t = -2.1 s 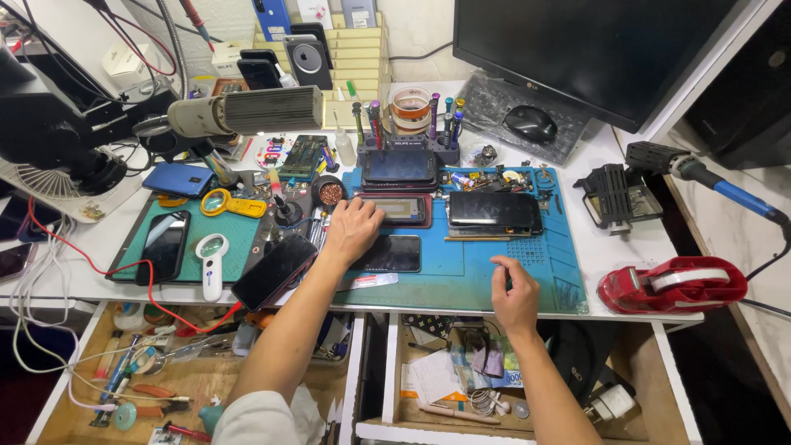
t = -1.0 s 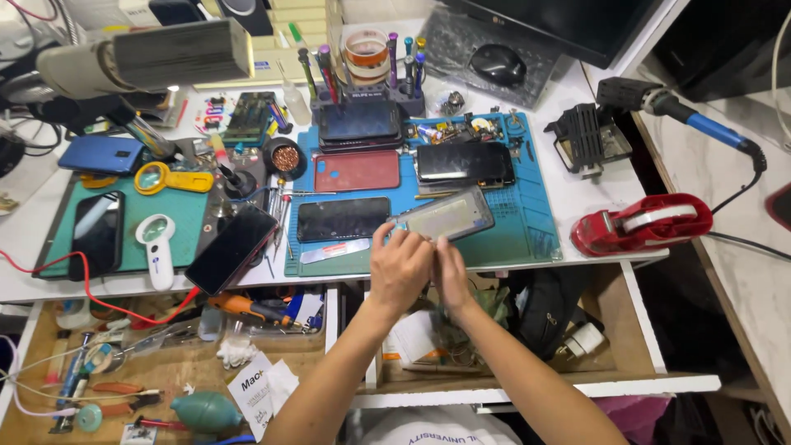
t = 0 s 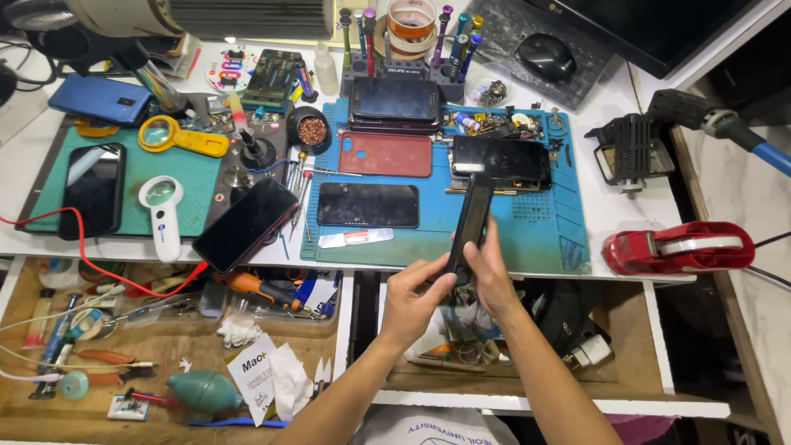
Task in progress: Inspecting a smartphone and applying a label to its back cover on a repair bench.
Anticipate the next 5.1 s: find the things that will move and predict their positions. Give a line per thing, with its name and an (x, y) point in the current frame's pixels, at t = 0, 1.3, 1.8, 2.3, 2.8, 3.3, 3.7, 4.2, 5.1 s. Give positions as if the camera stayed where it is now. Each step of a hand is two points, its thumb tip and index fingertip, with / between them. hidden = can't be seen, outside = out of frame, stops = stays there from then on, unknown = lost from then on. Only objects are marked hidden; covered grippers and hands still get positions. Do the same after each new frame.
black smartphone with no screen and a white sticker: (471, 230) (481, 237) (496, 231) (496, 229) (502, 232) (512, 247) (512, 245) (508, 244) (501, 248)
left hand: (454, 278)/(451, 256) (488, 301)/(494, 282) (487, 301)/(501, 285) (475, 293)/(493, 280) (481, 297)/(499, 289) (484, 306)/(498, 308) (483, 307)/(498, 304) (487, 307)/(501, 306) (494, 308)/(498, 292)
right hand: (468, 245)/(480, 207) (503, 244)/(450, 217) (520, 232)/(462, 215) (525, 229)/(463, 212) (530, 238)/(472, 207) (550, 260)/(470, 233) (548, 257)/(470, 230) (550, 255)/(466, 229) (539, 263)/(460, 227)

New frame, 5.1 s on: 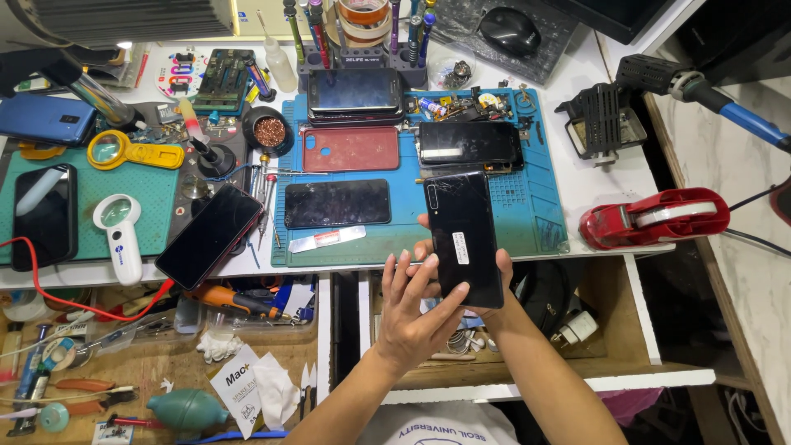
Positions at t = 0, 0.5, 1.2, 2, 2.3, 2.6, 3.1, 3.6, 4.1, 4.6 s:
black smartphone with no screen and a white sticker: (465, 240) (459, 232) (449, 229) (451, 241) (450, 242) (449, 246) (448, 248) (431, 267) (428, 274) (433, 267)
left hand: (465, 302)/(466, 286) (460, 301)/(448, 274) (409, 267)/(414, 249) (416, 269)/(427, 264) (424, 275)/(432, 277) (427, 281)/(434, 285) (428, 281)/(432, 287) (400, 263)/(404, 279) (390, 258)/(395, 255) (413, 274)/(414, 261)
right hand: (502, 253)/(423, 221) (453, 255)/(446, 199) (462, 229)/(457, 204) (466, 217)/(431, 215) (460, 221)/(451, 216) (453, 226)/(447, 218) (449, 228)/(445, 218) (426, 250)/(420, 237) (420, 255)/(414, 246) (432, 240)/(420, 229)

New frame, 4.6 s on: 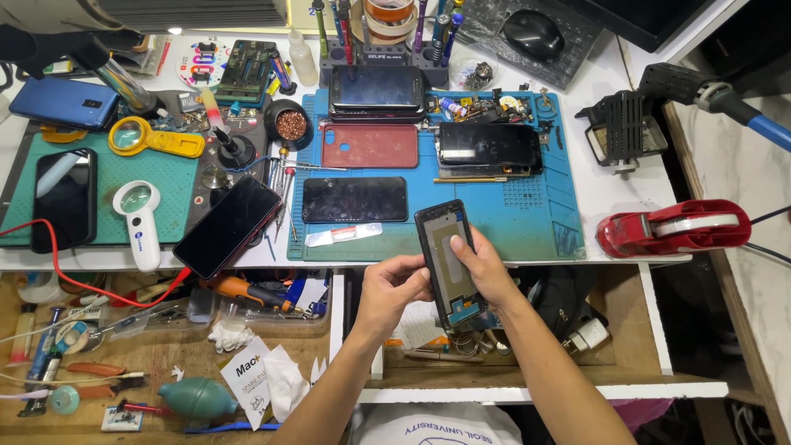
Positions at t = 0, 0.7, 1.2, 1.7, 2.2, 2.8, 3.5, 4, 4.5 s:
black smartphone with no screen and a white sticker: (451, 265) (450, 249) (459, 239) (465, 237) (469, 244) (465, 245) (471, 234) (472, 236) (486, 235)
left hand: (431, 271)/(432, 258) (438, 274)/(445, 272) (454, 286)/(456, 256) (454, 287)/(456, 256) (458, 292)/(462, 266) (446, 289)/(457, 259) (455, 297)/(459, 264) (454, 290)/(458, 268) (476, 303)/(473, 273)
right hand: (452, 238)/(439, 227) (455, 230)/(454, 217) (448, 257)/(458, 205) (451, 254)/(455, 201) (465, 249)/(449, 203) (460, 246)/(452, 205) (467, 231)/(469, 203) (460, 234)/(477, 205) (498, 225)/(466, 212)

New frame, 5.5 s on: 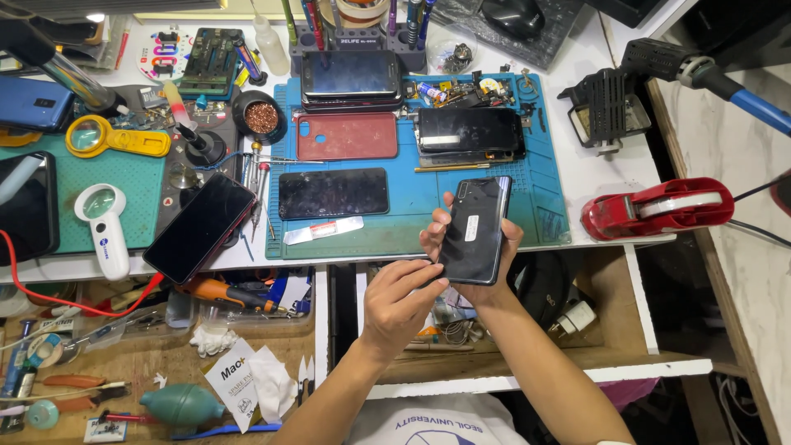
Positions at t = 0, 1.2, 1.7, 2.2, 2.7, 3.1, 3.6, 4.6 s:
black smartphone with no screen and a white sticker: (475, 230) (487, 230) (493, 229) (467, 238) (490, 213) (489, 213) (482, 216) (482, 221)
flat metal opening tool with red and white label: (324, 230) (324, 230) (324, 230) (324, 230) (324, 230) (328, 232) (326, 245) (364, 265)
left hand: (437, 281)/(448, 283) (446, 288)/(456, 287) (446, 288)/(456, 285) (463, 314)/(443, 253) (417, 266)/(409, 237) (314, 249)/(304, 232) (316, 259)/(303, 266) (403, 260)/(397, 251)
right hand: (506, 220)/(447, 193) (504, 228)/(472, 198) (517, 231)/(473, 189) (468, 258)/(449, 193) (483, 227)/(449, 202) (489, 226)/(448, 209) (486, 234)/(452, 192) (505, 238)/(440, 199)

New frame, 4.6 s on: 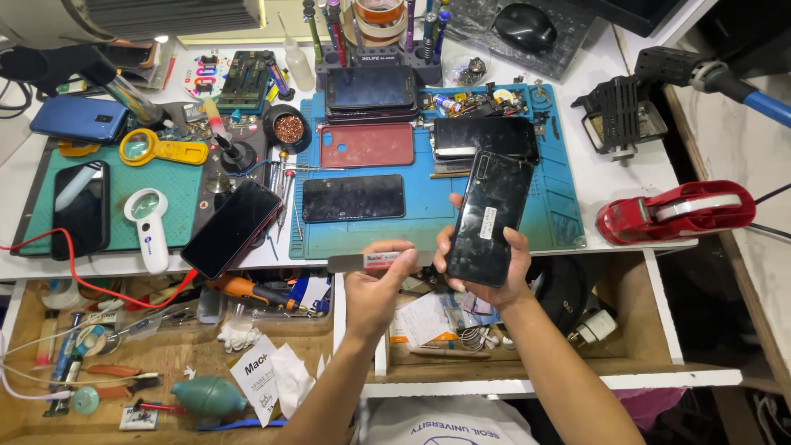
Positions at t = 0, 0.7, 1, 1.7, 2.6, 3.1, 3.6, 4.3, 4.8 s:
black smartphone with no screen and a white sticker: (489, 219) (481, 223) (481, 224) (473, 225) (470, 226) (466, 226) stops
flat metal opening tool with red and white label: (378, 261) (391, 264) (400, 276) (392, 265) (389, 259) (391, 258) (390, 259) (390, 259) (402, 266)
left hand: (415, 256)/(409, 248) (427, 261)/(422, 255) (430, 258)/(430, 255) (433, 262)/(431, 257) (424, 263)/(423, 292) (428, 261)/(421, 293) (427, 262)/(416, 295) (423, 258)/(415, 291) (444, 266)/(438, 304)
right hand: (512, 234)/(450, 199) (498, 238)/(441, 201) (491, 240)/(440, 202) (488, 234)/(433, 208) (487, 228)/(432, 210) (484, 226)/(428, 216) (480, 227)/(427, 220) (492, 216)/(424, 219) (495, 215)/(425, 224)

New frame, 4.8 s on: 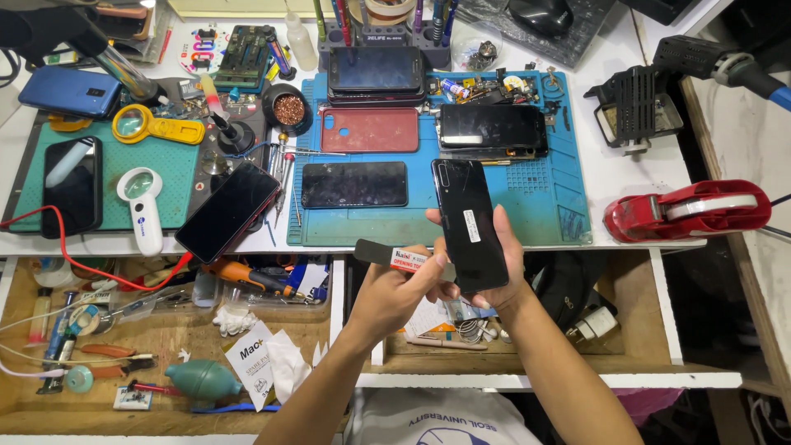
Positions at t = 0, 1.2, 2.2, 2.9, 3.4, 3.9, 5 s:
flat metal opening tool with red and white label: (405, 260) (397, 269) (414, 261) (423, 253) (421, 258) (403, 261) (404, 267)
left hand: (449, 261)/(441, 300) (435, 260)/(429, 295) (462, 255)/(457, 295) (468, 253)/(465, 288) (467, 254)/(466, 288) (443, 253)/(439, 282) (441, 252)/(428, 279)
right hand: (503, 209)/(429, 216) (517, 208)/(431, 211) (506, 208)/(433, 215) (504, 208)/(437, 212) (505, 207)/(435, 211) (505, 211)/(439, 209) (525, 228)/(441, 208)

